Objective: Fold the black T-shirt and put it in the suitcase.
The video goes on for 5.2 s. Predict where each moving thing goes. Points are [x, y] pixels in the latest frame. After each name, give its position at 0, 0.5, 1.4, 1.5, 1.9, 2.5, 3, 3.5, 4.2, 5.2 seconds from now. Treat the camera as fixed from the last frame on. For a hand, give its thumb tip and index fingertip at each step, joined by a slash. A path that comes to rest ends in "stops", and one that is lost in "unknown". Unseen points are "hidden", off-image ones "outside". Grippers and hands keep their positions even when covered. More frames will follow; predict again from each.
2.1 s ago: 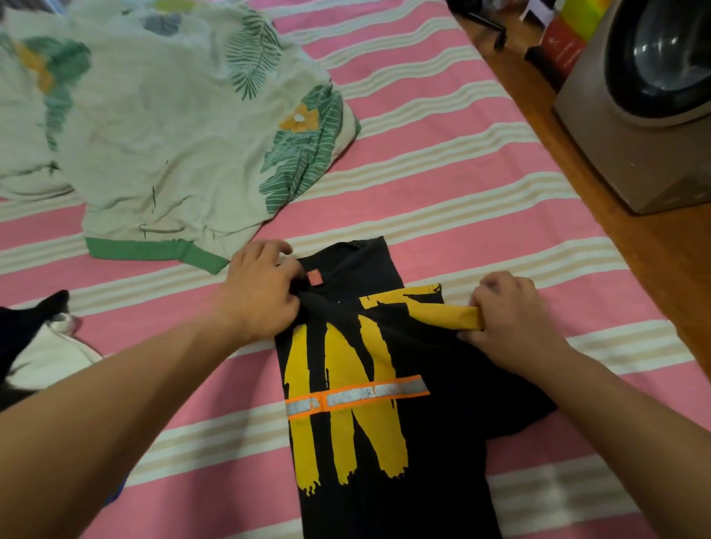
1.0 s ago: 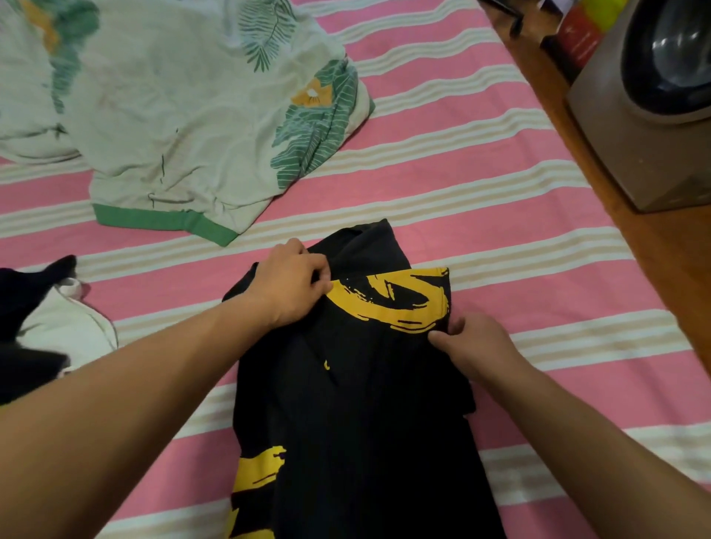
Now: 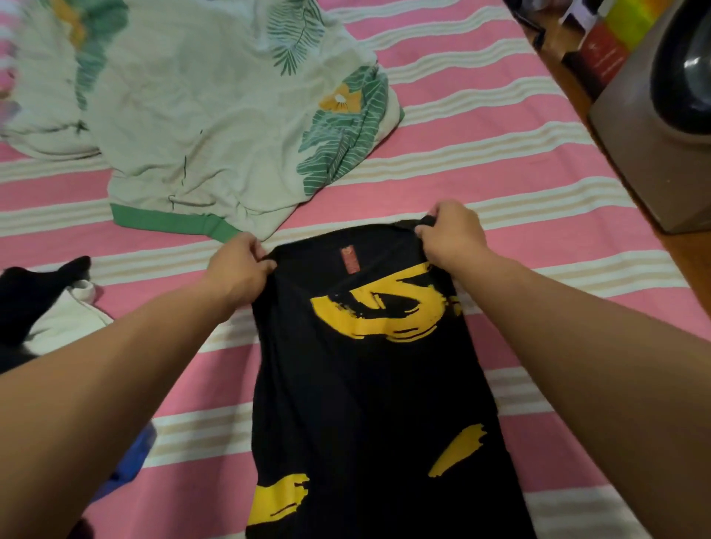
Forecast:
black T-shirt with yellow lettering: [378, 383] [379, 449] [435, 433] [431, 425] [436, 403] [441, 468] [410, 404] [414, 419] outside outside
left hand: [273, 262]/[265, 261] [278, 412]/[257, 431] [321, 280]/[335, 232] [329, 263]/[336, 229] [396, 293]/[387, 266] [330, 290]/[378, 310] [331, 317]/[332, 330] [319, 276]/[322, 262] [415, 436]/[400, 377] outside
right hand: [416, 229]/[427, 229] outside/[280, 518] [565, 321]/[566, 332] [570, 322]/[578, 329] [602, 324]/[606, 345] [415, 349]/[411, 327] [460, 284]/[458, 278] [439, 256]/[438, 250] [458, 412]/[449, 357] outside

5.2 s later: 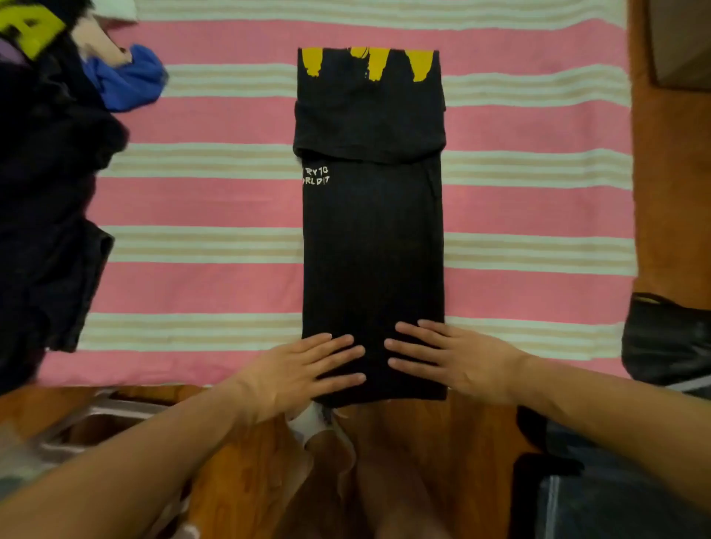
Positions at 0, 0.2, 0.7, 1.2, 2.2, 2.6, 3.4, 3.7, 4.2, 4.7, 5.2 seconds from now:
black T-shirt with yellow lettering: [372, 228] [373, 239] [377, 234] [383, 275] [383, 277] [384, 272] [383, 270] [408, 313] outside outside outside
black suitcase with gray lining: [650, 445] [650, 445] [650, 445] [650, 445] [650, 445] [650, 445] [650, 445] [650, 445] [650, 445] outside outside
left hand: [304, 382]/[367, 368] [318, 396]/[361, 374] [324, 286]/[332, 293] [326, 310]/[326, 317] [354, 391]/[381, 361] [293, 222]/[295, 199] [357, 286]/[328, 247] [371, 317]/[366, 268] outside outside outside
right hand: [445, 381]/[393, 352] [441, 377]/[396, 357] [431, 276]/[432, 286] [448, 292]/[447, 295] [452, 377]/[421, 350] [438, 211]/[440, 202] [409, 277]/[430, 226] [446, 327]/[459, 276] outside outside outside

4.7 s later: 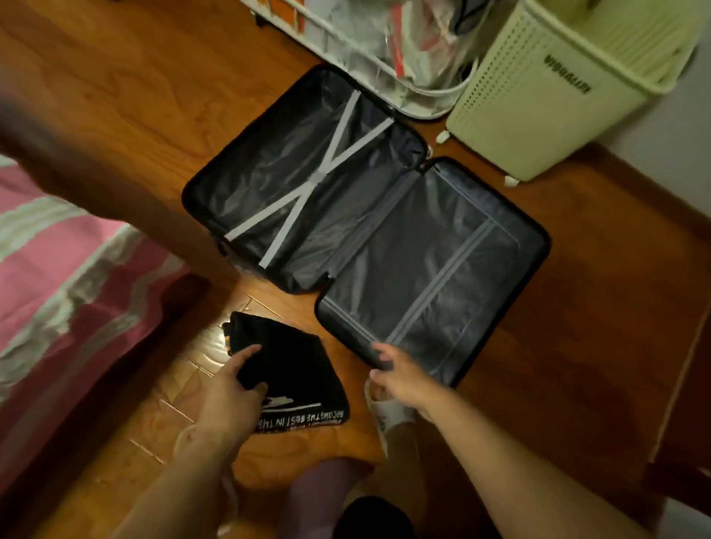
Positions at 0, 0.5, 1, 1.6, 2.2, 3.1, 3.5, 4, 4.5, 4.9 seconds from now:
black T-shirt with yellow lettering: [289, 376] [293, 338] [396, 264] [382, 200] [386, 201] [350, 282] [323, 310] [268, 305] [222, 344] [236, 344]
black suitcase with gray lining: [367, 228] [351, 227] [394, 231] [394, 231] [391, 237] [380, 285] [372, 286] [359, 283] [346, 280] [348, 280]
left hand: [263, 388]/[262, 346] [274, 344]/[284, 306] [383, 269]/[386, 234] [372, 205]/[375, 181] [375, 202]/[378, 177] [339, 278]/[345, 251] [306, 310]/[317, 286] [257, 307]/[241, 272] [203, 335]/[207, 302] [215, 335]/[225, 305]
right hand: [371, 368]/[372, 341] [432, 375]/[441, 355] [499, 264]/[490, 256] [449, 189]/[447, 173] [486, 215]/[491, 214] [488, 322]/[485, 323] [436, 349]/[432, 347] [366, 389]/[361, 389] [366, 379]/[376, 379] [368, 378]/[373, 385]

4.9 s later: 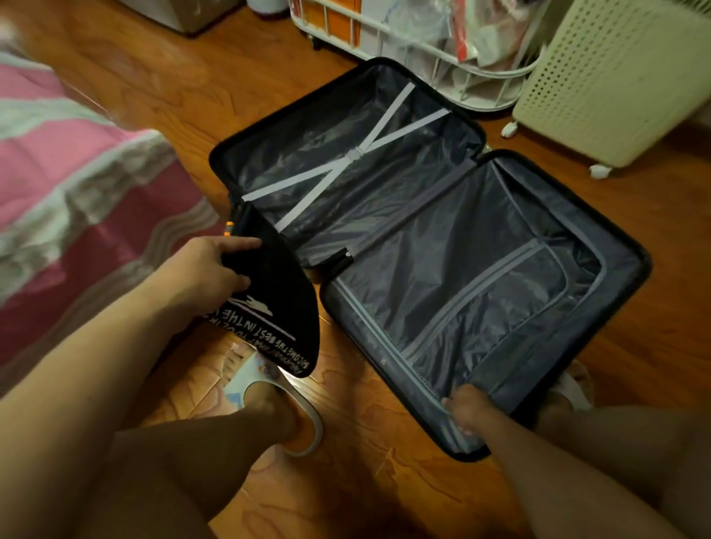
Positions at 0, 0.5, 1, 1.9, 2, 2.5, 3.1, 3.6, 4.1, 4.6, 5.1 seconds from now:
black T-shirt with yellow lettering: [272, 298] [297, 309] [264, 295] [297, 275] [300, 272] [249, 284] [412, 297] [434, 337] [398, 304] stops
black suitcase with gray lining: [422, 239] [429, 237] [403, 218] [429, 233] [428, 230] [387, 230] [456, 225] [435, 231] [426, 229] [427, 242] [491, 220]
left hand: [245, 279]/[263, 239] [262, 299]/[290, 258] [239, 290]/[249, 243] [286, 267]/[295, 223] [288, 263]/[298, 221] [215, 276]/[231, 224] [372, 285]/[385, 243] [333, 264]/[330, 274] [319, 270]/[308, 273] [351, 301]/[341, 291] [370, 249]/[365, 254]
right hand: [444, 397]/[451, 408] [447, 400]/[453, 401] [345, 298]/[357, 296] [449, 336]/[476, 332] [457, 325]/[491, 311] [315, 71]/[304, 21] [448, 295]/[421, 301] [455, 356]/[466, 348] [446, 348]/[451, 339] [524, 382]/[527, 355] [471, 249]/[464, 239]

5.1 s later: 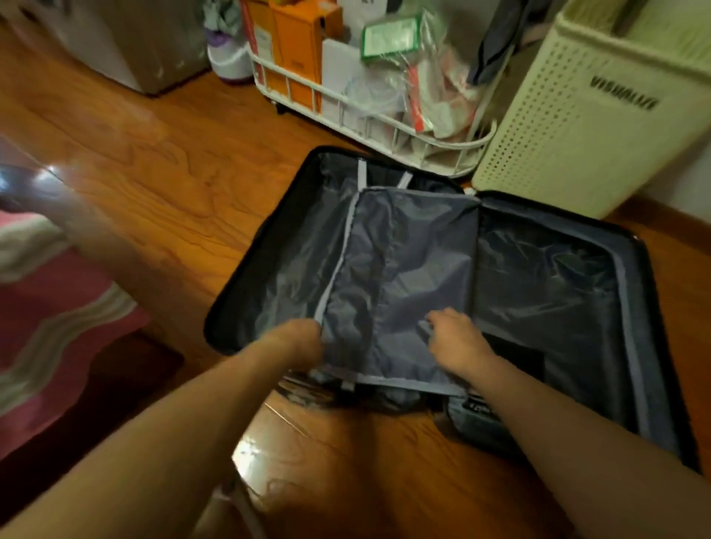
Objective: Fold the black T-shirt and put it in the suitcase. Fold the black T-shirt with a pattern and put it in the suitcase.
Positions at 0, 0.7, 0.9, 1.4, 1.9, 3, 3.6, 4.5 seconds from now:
black suitcase with gray lining: [455, 306] [426, 286] [424, 286] [413, 277] [422, 288] hidden hidden hidden
left hand: [322, 339]/[317, 342] [331, 320]/[327, 322] [337, 292]/[339, 301] [354, 251]/[362, 261] [331, 269]/[340, 272] unknown
right hand: [436, 334]/[429, 320] [424, 294]/[429, 277] [397, 277]/[399, 278] [359, 228]/[355, 230] [393, 245]/[394, 252] unknown

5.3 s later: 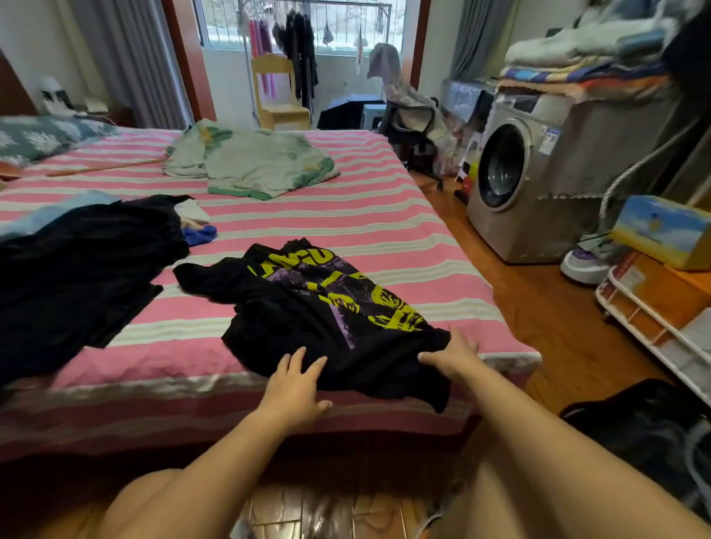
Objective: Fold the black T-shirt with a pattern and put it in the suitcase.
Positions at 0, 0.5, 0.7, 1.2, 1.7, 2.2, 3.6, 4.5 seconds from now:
black T-shirt with yellow and purple skull print: [328, 317] [370, 268] [354, 226] [310, 330] [316, 300] [283, 205] [359, 53] outside
left hand: [331, 398]/[322, 349] [318, 307]/[326, 289] [184, 167]/[192, 158] [186, 309]/[192, 306] [226, 351]/[243, 346] [90, 179]/[122, 184] [318, 73]/[307, 59] outside
right hand: [420, 358]/[452, 327] [512, 216]/[502, 204] [537, 153]/[525, 147] [452, 272]/[445, 272] [451, 296]/[447, 300] [443, 314]/[440, 316] [318, 45]/[304, 60] outside

